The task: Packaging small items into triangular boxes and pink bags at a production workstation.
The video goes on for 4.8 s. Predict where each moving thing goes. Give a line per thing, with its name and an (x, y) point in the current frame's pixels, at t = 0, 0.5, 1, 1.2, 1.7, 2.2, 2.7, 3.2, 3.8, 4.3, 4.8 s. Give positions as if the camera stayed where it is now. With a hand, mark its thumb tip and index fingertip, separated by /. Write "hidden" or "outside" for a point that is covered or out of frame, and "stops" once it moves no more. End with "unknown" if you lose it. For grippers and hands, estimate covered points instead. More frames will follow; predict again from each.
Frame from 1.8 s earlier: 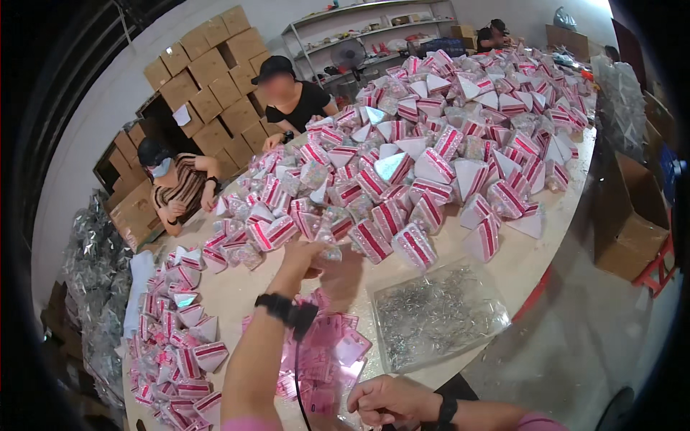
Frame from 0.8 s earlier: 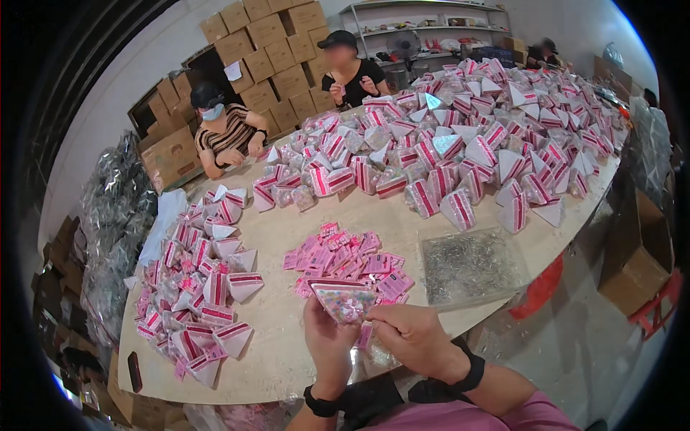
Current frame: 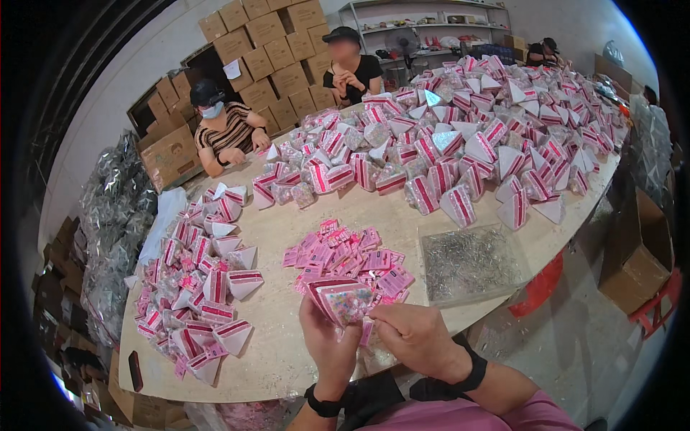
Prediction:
left hand: (359, 319)/(317, 288) (358, 321)/(316, 291) (359, 320)/(320, 291) (361, 323)/(329, 293) (363, 322)/(325, 292) (362, 320)/(316, 295) (350, 321)/(322, 302) (349, 325)/(310, 306) (352, 326)/(319, 307) stops

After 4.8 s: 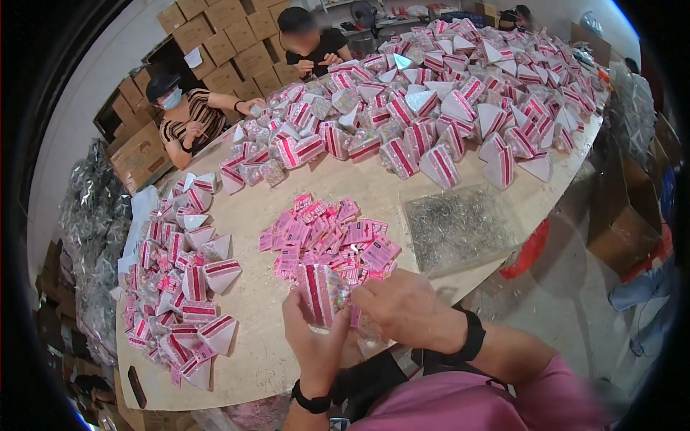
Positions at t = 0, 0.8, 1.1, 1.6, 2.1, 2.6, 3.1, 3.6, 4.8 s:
wrapped triangular cake-slice toy: (322, 293) (319, 296) (320, 295) (320, 298) (321, 298) (319, 298) (322, 297) (316, 296) (319, 313)
left hand: (344, 311)/(302, 290) (337, 311)/(300, 293) (340, 310)/(302, 290) (345, 313)/(299, 291) (344, 312)/(298, 292) (342, 314)/(295, 296) (343, 314)/(307, 290) (321, 308)/(298, 290) (372, 369)/(370, 364)
right hand: (368, 307)/(366, 301) (358, 310)/(363, 304) (359, 306)/(365, 301) (361, 296)/(359, 295) (358, 297)/(361, 299) (358, 297)/(360, 298) (364, 304)/(362, 301) (373, 312)/(369, 317) (377, 357)/(369, 357)

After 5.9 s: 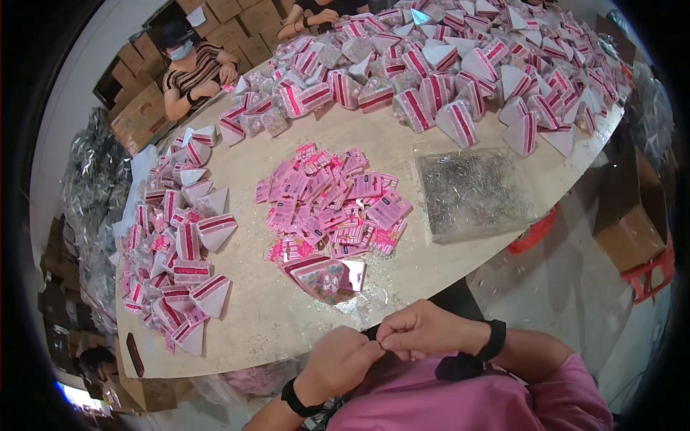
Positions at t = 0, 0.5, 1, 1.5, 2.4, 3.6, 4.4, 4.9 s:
wrapped triangular cake-slice toy: (318, 277) (318, 277) (324, 275) (262, 285) (282, 280) (289, 283) (293, 283) (295, 281)
left hand: (376, 352)/(377, 344) (371, 336)/(368, 336) (316, 276)/(301, 252) (245, 299)/(251, 279) (290, 307)/(273, 277) (315, 309)/(267, 284) (320, 310)/(271, 283) (322, 308)/(274, 282)
right hand: (384, 342)/(383, 349) (391, 342)/(385, 332) (392, 333)/(384, 322) (385, 328)/(382, 318) (323, 312)/(314, 299) (331, 307)/(324, 292) (337, 293)/(330, 291) (342, 290)/(332, 293)

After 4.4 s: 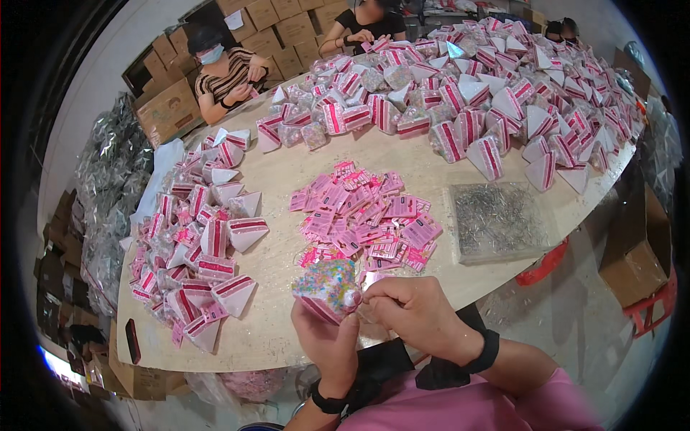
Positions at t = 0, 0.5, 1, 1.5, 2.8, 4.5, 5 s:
wrapped triangular cake-slice toy: (328, 289) (330, 288) (334, 287) (335, 287) (176, 218) hidden hidden
left hand: (356, 315)/(307, 287) (358, 314)/(310, 287) (361, 313)/(313, 287) (358, 313)/(311, 286) (177, 236)/(182, 226) (334, 202)/(322, 186) (428, 233)/(425, 211)
right hand: (377, 300)/(369, 298) (381, 297)/(370, 300) (382, 294)/(376, 295) (379, 294)/(370, 297) (392, 295)/(391, 286) (499, 211)/(495, 209) (485, 213)/(480, 213)

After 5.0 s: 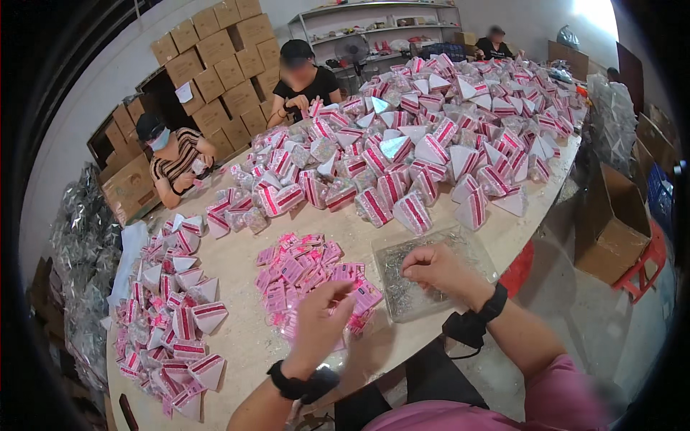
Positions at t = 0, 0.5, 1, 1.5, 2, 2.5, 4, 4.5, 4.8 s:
pink paper tag: hidden hidden hidden hidden hidden (282, 268) (332, 336) (347, 379) (368, 393)
left hand: (353, 304)/(349, 285) (374, 299)/(373, 302) (378, 276)/(377, 281) (400, 283)/(402, 292) (289, 277)/(298, 254) (287, 277)/(280, 252) (345, 373)/(329, 343) (321, 364)/(321, 367) (330, 370)/(320, 356)
right hand: (407, 274)/(404, 274) (387, 303)/(384, 303) (407, 282)/(406, 284) (417, 287)/(410, 278) (423, 310)/(421, 307) (416, 315)/(415, 315) (337, 333)/(336, 330) (332, 361)/(334, 362) (330, 367)/(329, 370)

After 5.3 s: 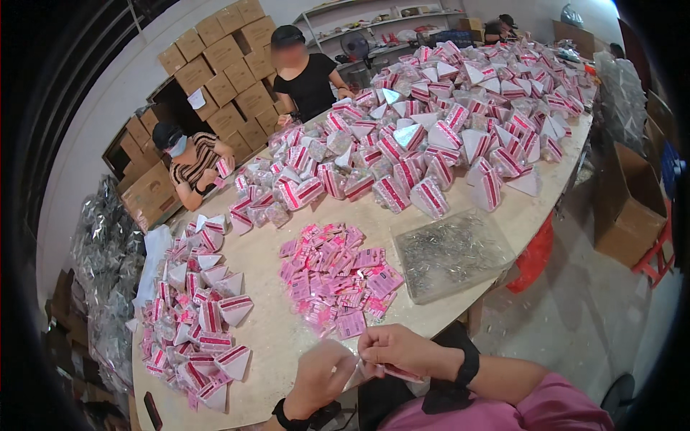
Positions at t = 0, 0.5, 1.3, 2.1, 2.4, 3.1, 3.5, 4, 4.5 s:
wrapped triangular cake-slice toy: (277, 214) (277, 214) (277, 214) (240, 220) (263, 286) (303, 338) (306, 338) stops
pink paper tag: (401, 373) (410, 369) (422, 362) (422, 361) (421, 360) hidden hidden hidden hidden
left hand: (352, 357)/(349, 357) (352, 345)/(355, 352) (252, 208)/(243, 208) (229, 225)/(240, 224) (249, 301)/(268, 290) (313, 356)/(291, 337) (319, 355)/(293, 337) (326, 357)/(284, 342) (329, 358)/(286, 341)
right hand: (359, 355)/(359, 358) (364, 355)/(363, 345) (389, 354)/(383, 354) (386, 351)/(381, 352) (392, 345)/(383, 345) (330, 359)/(323, 348) (334, 354)/(328, 349) (340, 351)/(338, 349) (339, 347)/(337, 345)

